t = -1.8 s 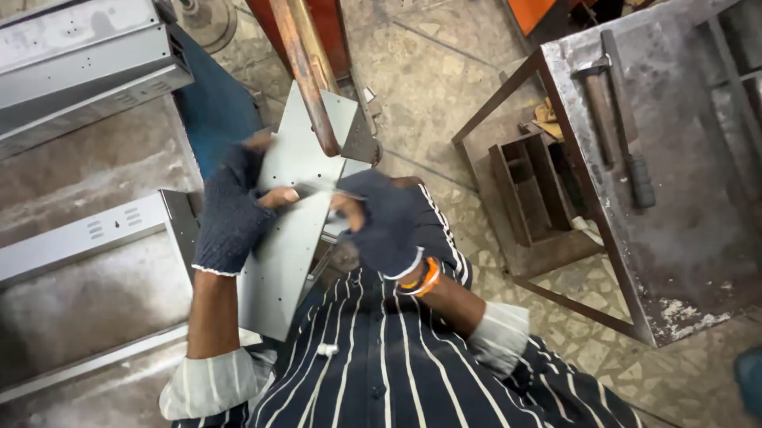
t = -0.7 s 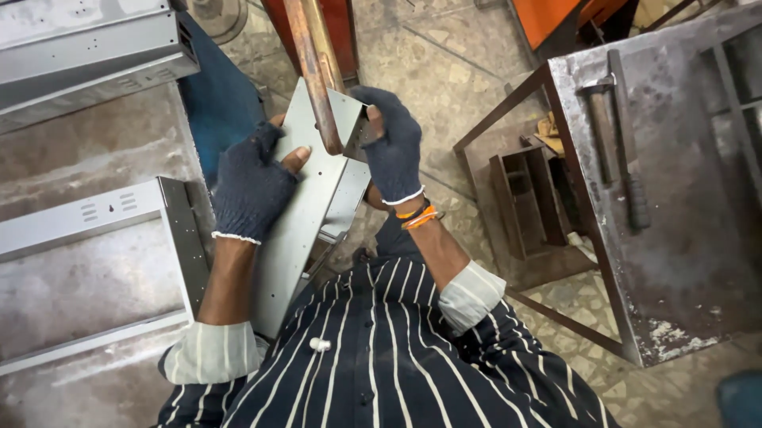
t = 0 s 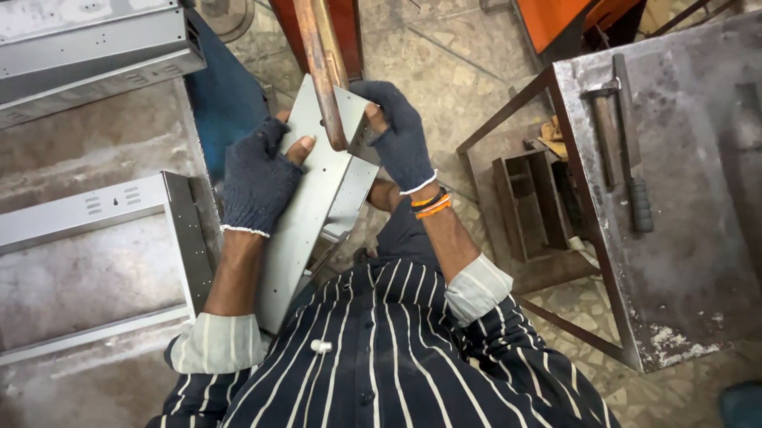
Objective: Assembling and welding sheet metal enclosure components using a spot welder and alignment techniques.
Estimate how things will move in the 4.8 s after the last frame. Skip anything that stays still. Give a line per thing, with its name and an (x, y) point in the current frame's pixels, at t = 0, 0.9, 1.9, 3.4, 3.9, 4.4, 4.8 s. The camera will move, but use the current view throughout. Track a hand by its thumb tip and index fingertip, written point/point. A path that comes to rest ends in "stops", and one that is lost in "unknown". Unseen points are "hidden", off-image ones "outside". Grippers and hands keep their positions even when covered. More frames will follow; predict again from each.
grey sheet metal enclosure frame: (312, 202) (308, 214) (301, 218) (296, 223) (303, 223) (308, 222) (309, 222)
left hand: (310, 141)/(287, 118) (312, 150)/(286, 125) (311, 163)/(291, 134) (307, 166)/(287, 137) (307, 171)/(281, 141) (314, 169)/(288, 139) (316, 167)/(300, 139)
right hand: (367, 104)/(358, 91) (367, 114)/(359, 102) (357, 124)/(350, 111) (326, 162)/(351, 119) (348, 172)/(354, 123) (362, 132)/(356, 118) (368, 134)/(363, 123)

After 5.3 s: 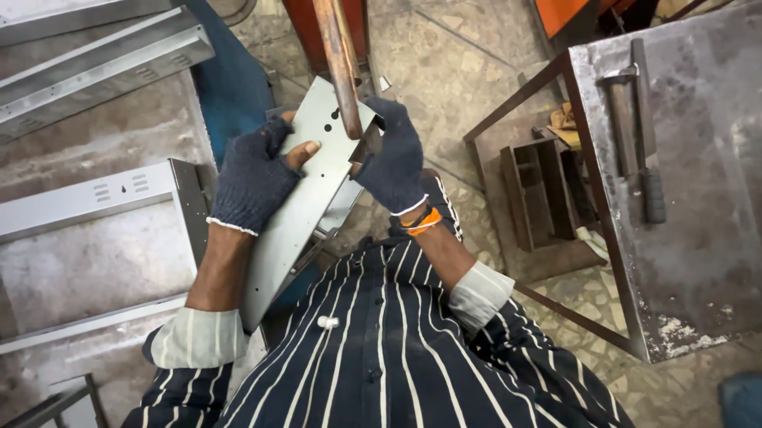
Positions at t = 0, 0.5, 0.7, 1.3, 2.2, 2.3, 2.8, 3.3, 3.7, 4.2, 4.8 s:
grey sheet metal enclosure frame: (305, 202) (302, 198) (309, 189) (326, 186) (293, 173) (290, 171) (293, 175) (298, 206) (347, 233) (393, 232) (623, 226)
small flat metal strip: hidden hidden hidden hidden hidden hidden hidden hidden (386, 147) (406, 144) (584, 48)
left hand: (315, 145)/(300, 116) (314, 140)/(303, 114) (316, 123)/(304, 99) (331, 118)/(315, 96) (319, 107)/(295, 93) (318, 111)/(289, 98) (302, 108)/(286, 117) (301, 139)/(292, 152) (382, 178)/(367, 129) (417, 163)/(411, 178) (589, 69)/(568, 85)
right hand: (336, 149)/(368, 103) (347, 148)/(370, 100) (351, 133)/(374, 87) (367, 135)/(386, 80) (373, 152)/(388, 103) (378, 152)/(386, 103) (386, 135)/(386, 100) (390, 152)/(389, 138) (414, 150)/(415, 144) (487, 260)/(490, 220) (632, 256)/(668, 278)

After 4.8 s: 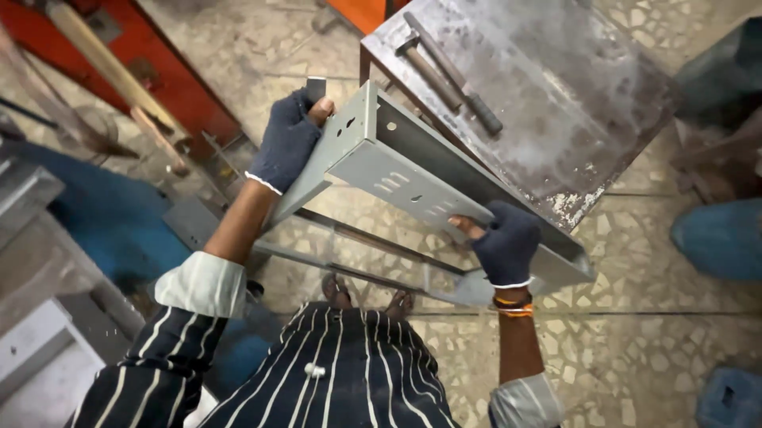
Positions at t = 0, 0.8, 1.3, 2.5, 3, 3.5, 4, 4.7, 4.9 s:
grey sheet metal enclosure frame: (411, 202) outside outside outside (384, 56) stops
grey sheet metal enclosure frame: (54, 369) (54, 369) (54, 369) (54, 369) (54, 369) (54, 369) (54, 369) outside outside
small flat metal strip: (316, 88) (396, 67) (425, 74) (437, 82) (395, 98) (282, 187) hidden hidden hidden
left hand: (327, 101)/(328, 117) (407, 47)/(407, 60) (448, 63)/(445, 80) (461, 77)/(454, 91) (420, 88)/(415, 105) (293, 175)/(293, 179) (148, 275)/(158, 286) (110, 329)/(99, 340) (113, 336)/(109, 340)
right hand: (449, 219)/(487, 223) (542, 20)/(588, 38) outside outside (460, 54)/(463, 23) (323, 160)/(315, 139) (265, 209)/(255, 198) (236, 253)/(228, 247) (234, 255)/(230, 249)

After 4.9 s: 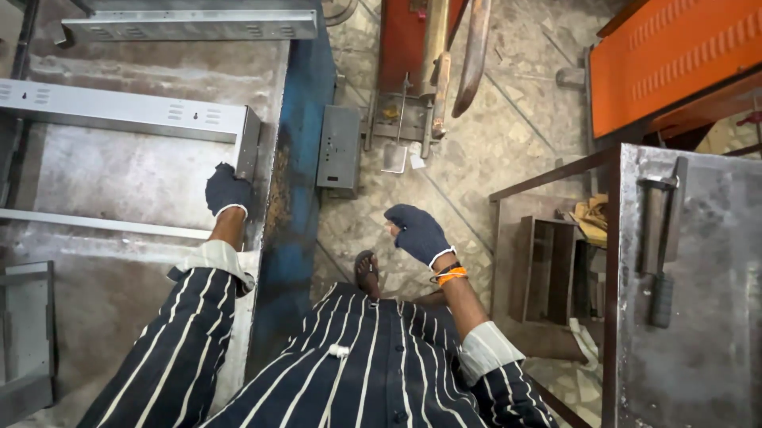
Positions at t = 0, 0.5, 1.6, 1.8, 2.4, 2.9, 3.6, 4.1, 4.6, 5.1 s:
grey sheet metal enclosure frame: (119, 164) (206, 174) (558, 219) (560, 232) (483, 194) (464, 188) (454, 200) stops
small flat metal strip: hidden hidden (483, 211) (479, 233) (418, 193) (426, 206) (408, 165) (392, 131) (394, 127) (409, 123)
left hand: (241, 178)/(236, 177) (329, 191)/(328, 183) (504, 212)/(492, 217) (507, 227)/(499, 230) (450, 190)/(449, 192) (438, 227)/(449, 215) (374, 153)/(368, 93) (397, 132)/(392, 128) (398, 130)/(403, 122) (406, 124)/(409, 118)
right hand: (389, 227)/(388, 216) (387, 216)/(390, 207) (542, 187)/(521, 174) (532, 198)/(511, 183) (483, 148)/(464, 137) (425, 185)/(478, 117) (438, 201)/(479, 130) stops

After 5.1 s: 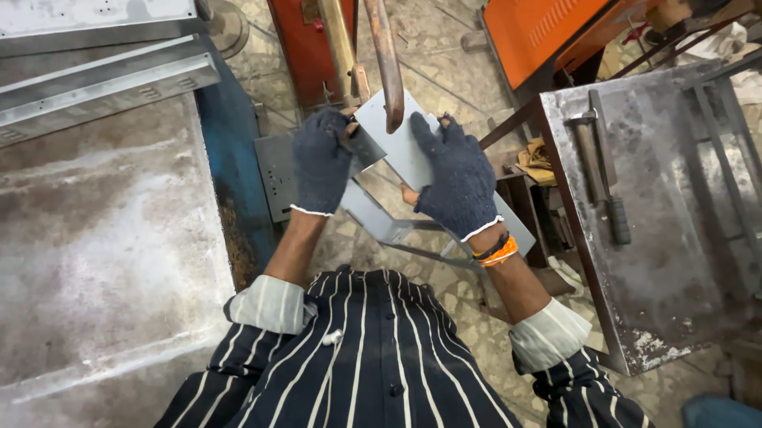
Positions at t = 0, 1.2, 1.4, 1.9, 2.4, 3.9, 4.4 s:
grey sheet metal enclosure frame: (417, 184) (416, 187) (416, 186) (417, 188) (416, 178) (435, 185) (436, 187)
left hand: (347, 130)/(349, 123) (356, 115)/(354, 85) (362, 115)/(343, 71) (394, 150)/(359, 100) (375, 128)/(346, 101) (376, 138)/(356, 110) (366, 124)/(360, 108)
right hand: (406, 192)/(417, 116) (408, 195)/(419, 116) (409, 195)/(421, 115) (405, 188)/(415, 107) (394, 185)/(401, 100) (401, 185)/(409, 108) (403, 185)/(412, 109)

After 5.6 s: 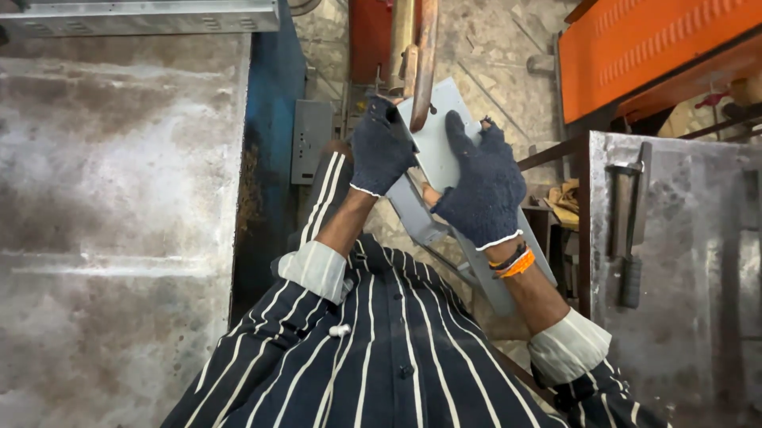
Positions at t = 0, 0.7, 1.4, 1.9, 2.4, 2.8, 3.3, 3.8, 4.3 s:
grey sheet metal enclosure frame: (455, 196) (458, 195) (457, 190) (448, 176) (445, 171) (478, 144) (479, 135) (448, 163) (437, 171)
left hand: (413, 134)/(400, 106) (414, 143)/(402, 108) (416, 141)/(403, 112) (411, 112)/(395, 85) (402, 113)/(389, 81) (435, 134)/(397, 85) (427, 140)/(379, 84) (416, 134)/(392, 83) (410, 137)/(404, 81)
right hand: (424, 188)/(454, 114) (427, 188)/(453, 116) (426, 184)/(450, 110) (413, 161)/(439, 89) (411, 154)/(436, 83) (445, 153)/(445, 79) (441, 153)/(433, 82) (424, 165)/(440, 90) (410, 155)/(474, 98)

